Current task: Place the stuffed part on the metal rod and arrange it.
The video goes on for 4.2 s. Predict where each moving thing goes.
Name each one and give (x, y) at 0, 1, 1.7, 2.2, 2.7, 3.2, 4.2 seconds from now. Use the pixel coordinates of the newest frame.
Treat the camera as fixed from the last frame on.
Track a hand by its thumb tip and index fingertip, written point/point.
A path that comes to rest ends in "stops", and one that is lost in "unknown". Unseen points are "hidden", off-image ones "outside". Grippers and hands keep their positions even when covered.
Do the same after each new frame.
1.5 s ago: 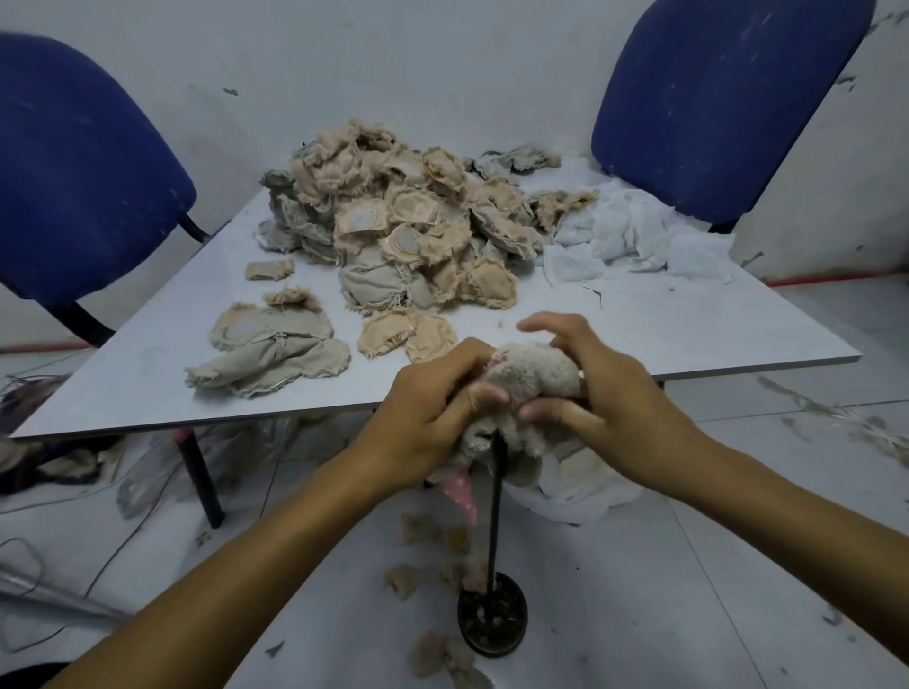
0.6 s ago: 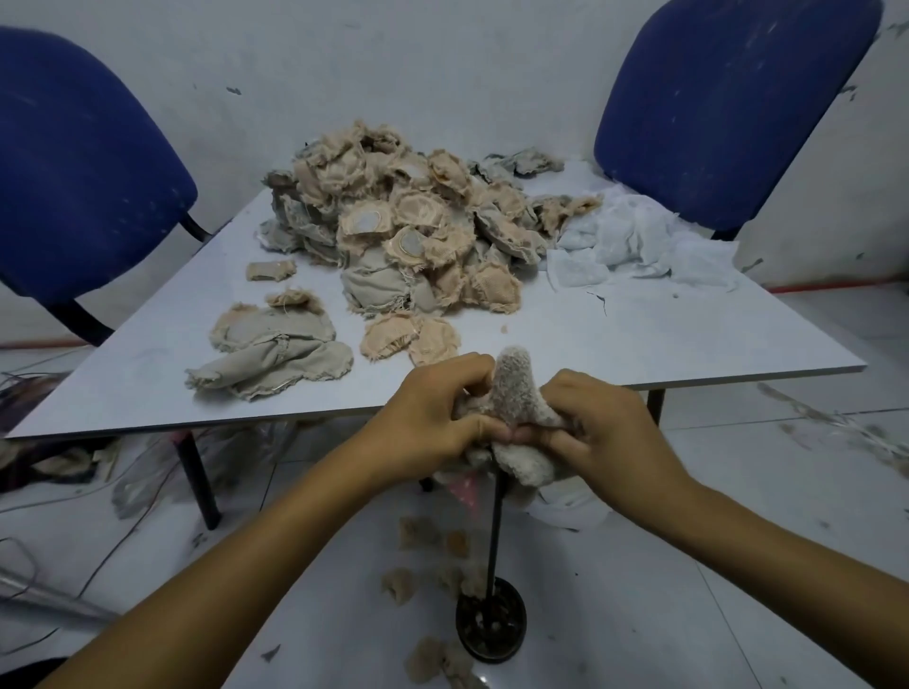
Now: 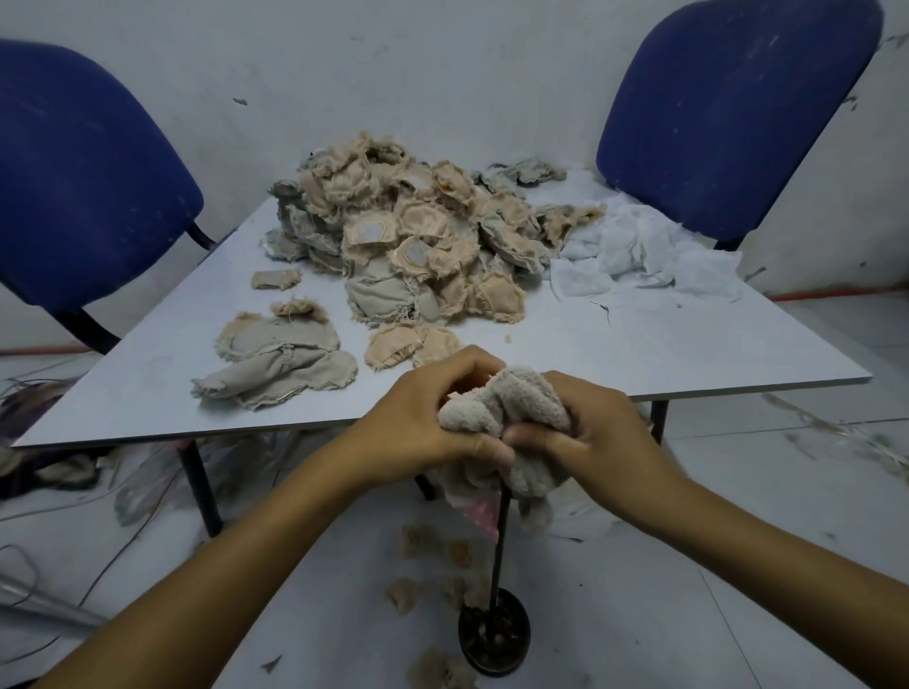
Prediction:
grey plush toy with pink hat: (504, 433) (532, 413) (494, 417) (492, 418) (512, 401) (502, 421) (510, 432)
left hand: (515, 449)/(513, 383) (480, 417)/(481, 408) (500, 398)/(489, 381) (474, 421)/(500, 368) (511, 381)/(516, 363) (513, 409)/(507, 398) (507, 435)/(489, 430)
right hand: (498, 434)/(510, 414) (542, 391)/(538, 367) (526, 438)/(514, 414) (538, 399)/(529, 375) (555, 384)/(545, 345) (528, 415)/(533, 395) (521, 430)/(529, 427)

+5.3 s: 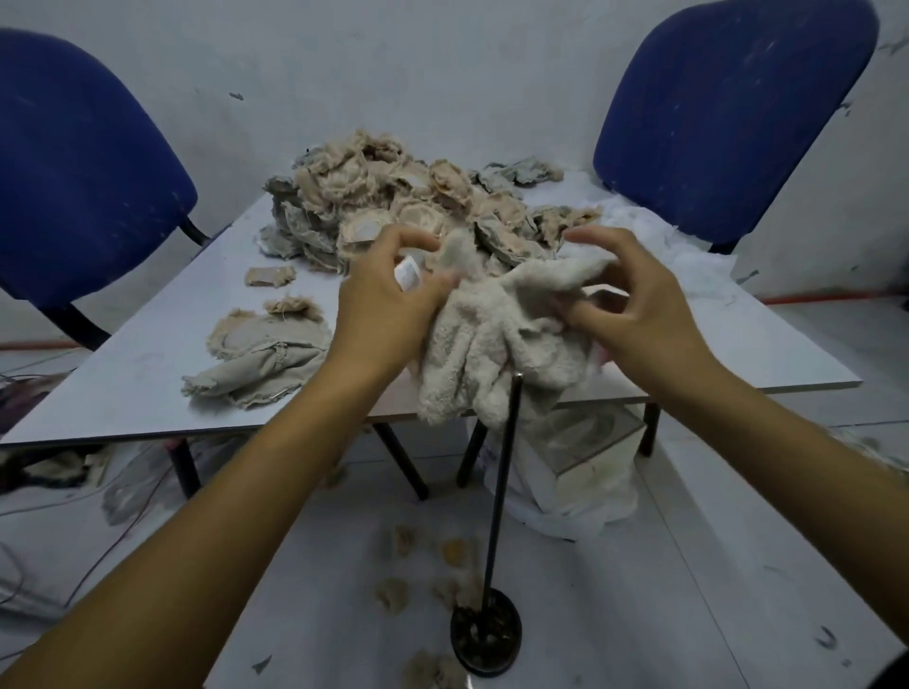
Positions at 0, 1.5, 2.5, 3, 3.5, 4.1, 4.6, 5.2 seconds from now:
grey plush toy with pink hat: (500, 330) (532, 384) (481, 396) (478, 393) (480, 395) (483, 395) (489, 384) (510, 364)
small white stuffing pouch: hidden (554, 306) (529, 340) (514, 352) (523, 354) (518, 344) (501, 349) (497, 348)
left hand: (453, 272)/(442, 248) (515, 354)/(523, 337) (496, 328)/(499, 314) (488, 322)/(488, 312) (491, 323)/(492, 313) (494, 321)/(494, 313) (498, 309)/(491, 299) (495, 335)/(497, 313)
right hand: (552, 302)/(560, 237) (545, 328)/(557, 287) (513, 347)/(513, 326) (497, 347)/(490, 341) (498, 342)/(498, 336) (497, 337)/(496, 323) (530, 328)/(512, 308) (517, 335)/(516, 310)

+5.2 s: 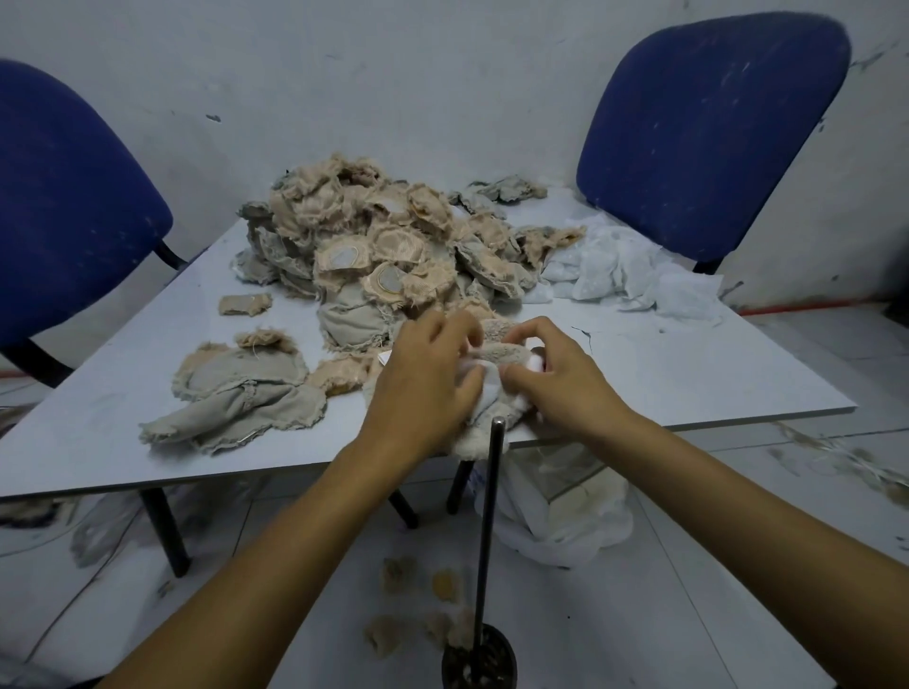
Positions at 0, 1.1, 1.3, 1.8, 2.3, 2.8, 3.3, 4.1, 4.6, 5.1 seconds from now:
grey plush toy with pink hat: (494, 398) (505, 392) (511, 388) (516, 385) (523, 402) (500, 392) (489, 384) (480, 378) (476, 374) (487, 377)
small white stuffing pouch: (480, 381) (475, 367) (486, 369) (494, 373) (507, 377) (489, 391) (466, 387) hidden hidden hidden
left hand: (477, 368)/(478, 345) (490, 364)/(483, 346) (498, 378)/(494, 350) (497, 371)/(510, 365) (513, 355)/(523, 353) (477, 363)/(506, 303) (484, 374)/(491, 324) (468, 348)/(487, 309) (463, 372)/(487, 311) (479, 372)/(494, 316)
right hand: (501, 366)/(499, 341) (515, 359)/(498, 345) (522, 356)/(505, 330) (523, 363)/(502, 338) (537, 354)/(519, 325) (512, 351)/(502, 323) (483, 369)/(503, 326) (489, 367)/(487, 319) (494, 365)/(489, 311) (501, 353)/(505, 307)

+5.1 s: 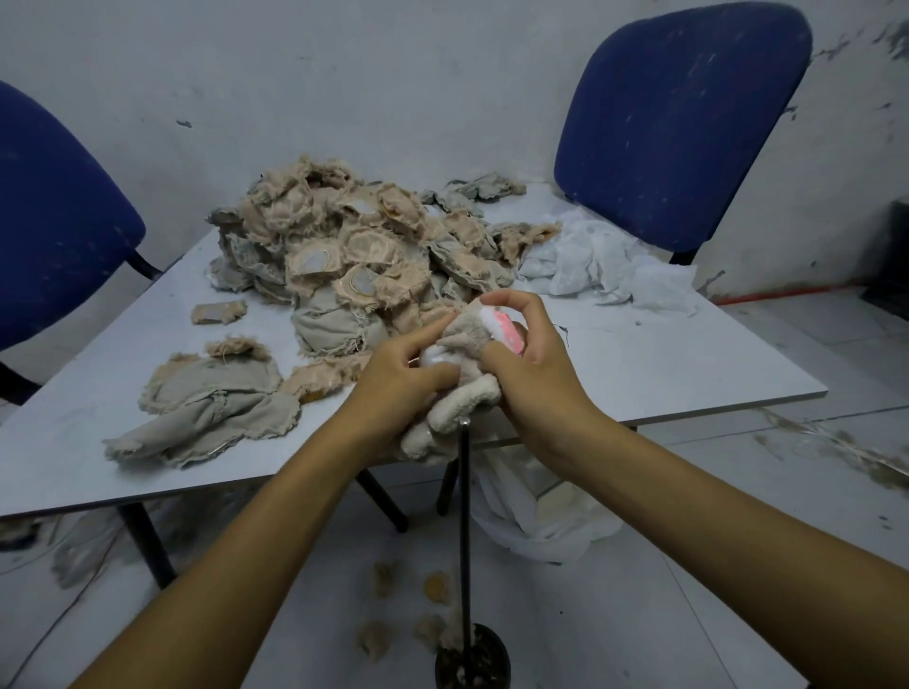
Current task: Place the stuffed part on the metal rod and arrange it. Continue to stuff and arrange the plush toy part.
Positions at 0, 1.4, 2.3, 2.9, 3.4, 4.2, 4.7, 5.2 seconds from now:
grey plush toy with pink hat: (460, 376) (472, 381) (473, 396) (486, 427) (447, 452) (475, 649) stops
tan fabric ear piece: hidden hidden hidden hidden hidden (419, 387) (427, 364) (436, 364)
left hand: (452, 372)/(466, 315) (455, 370)/(471, 308) (458, 397)/(461, 362) (464, 408)/(447, 384) (435, 447)/(426, 419) (395, 386)/(404, 373) (438, 366)/(440, 353) (444, 366)/(430, 357)
right hand: (473, 352)/(475, 305) (490, 361)/(474, 284) (513, 352)/(490, 297) (522, 391)/(482, 307) (487, 417)/(432, 348) (446, 401)/(411, 363) (444, 352)/(441, 337) (441, 377)/(449, 360)

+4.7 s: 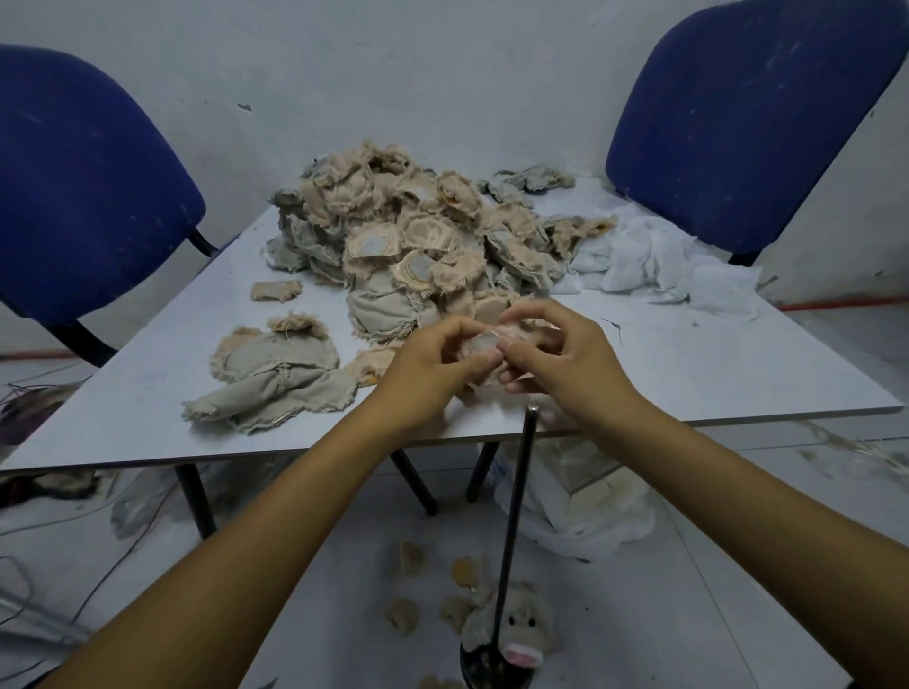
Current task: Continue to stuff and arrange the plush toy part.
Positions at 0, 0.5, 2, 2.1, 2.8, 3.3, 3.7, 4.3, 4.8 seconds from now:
tan fabric ear piece: (486, 351) (502, 351) (526, 371) (525, 363) (527, 385) (529, 412) (531, 378) (526, 388) (533, 449)
left hand: (495, 353)/(497, 341) (507, 353)/(494, 343) (511, 375)/(499, 371) (517, 352)/(502, 361) (503, 379)/(488, 379) (509, 428)/(505, 421) (523, 414)/(519, 397) (515, 404)/(504, 396) (523, 458)/(507, 448)
right hand: (502, 340)/(500, 325) (505, 364)/(513, 348) (549, 408)/(541, 379) (540, 400)/(534, 379) (542, 395)/(548, 390) (550, 439)/(544, 426) (540, 388)/(543, 395) (536, 409)/(544, 401) (528, 462)/(543, 444)

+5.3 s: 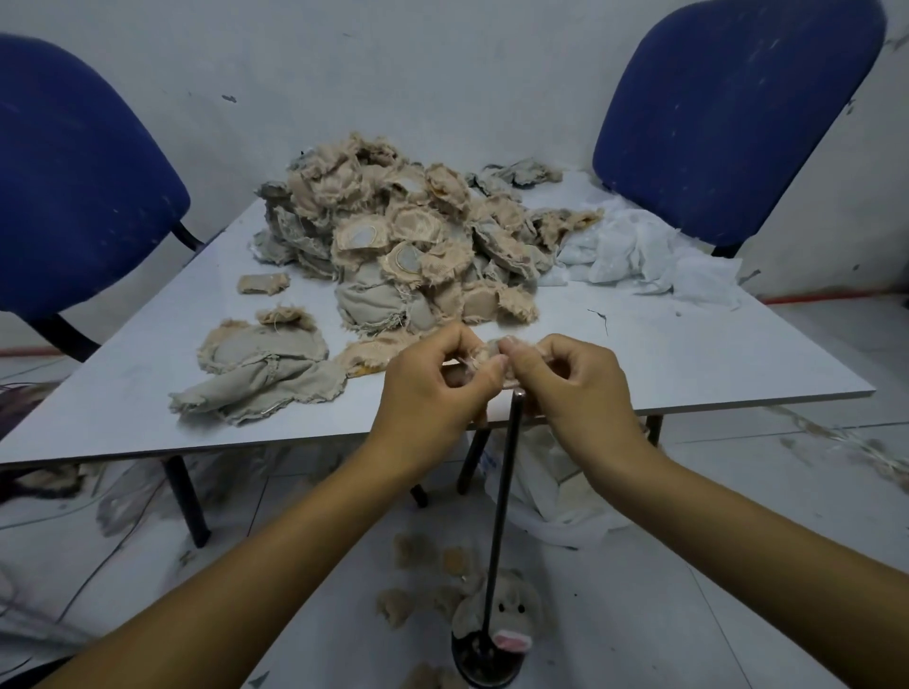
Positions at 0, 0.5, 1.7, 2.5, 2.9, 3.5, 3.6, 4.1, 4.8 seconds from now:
tan fabric ear piece: (490, 361) (487, 370) (429, 640) stops
tan fabric ear piece: (375, 352) (375, 352) (447, 359) (495, 340) (490, 328) (492, 361) (514, 450) hidden hidden
tan fabric ear piece: (517, 304) (517, 304) (517, 304) (517, 304) (517, 304) (517, 304) (517, 304) (517, 304) (502, 341)
left hand: (497, 355)/(476, 370) (474, 385)/(464, 356) (447, 352)/(459, 352) (483, 341)/(472, 341) (469, 332)/(450, 355) (476, 331)/(496, 333) (458, 330)/(474, 324) (463, 363)/(471, 347) (501, 361)/(508, 321)
right hand: (502, 339)/(526, 383) (501, 382)/(500, 356) (492, 381)/(463, 334) (510, 333)/(484, 339) (493, 342)/(502, 344) (521, 368)/(505, 337) (533, 355)/(514, 336) (503, 366)/(486, 347) (503, 346)/(510, 301)

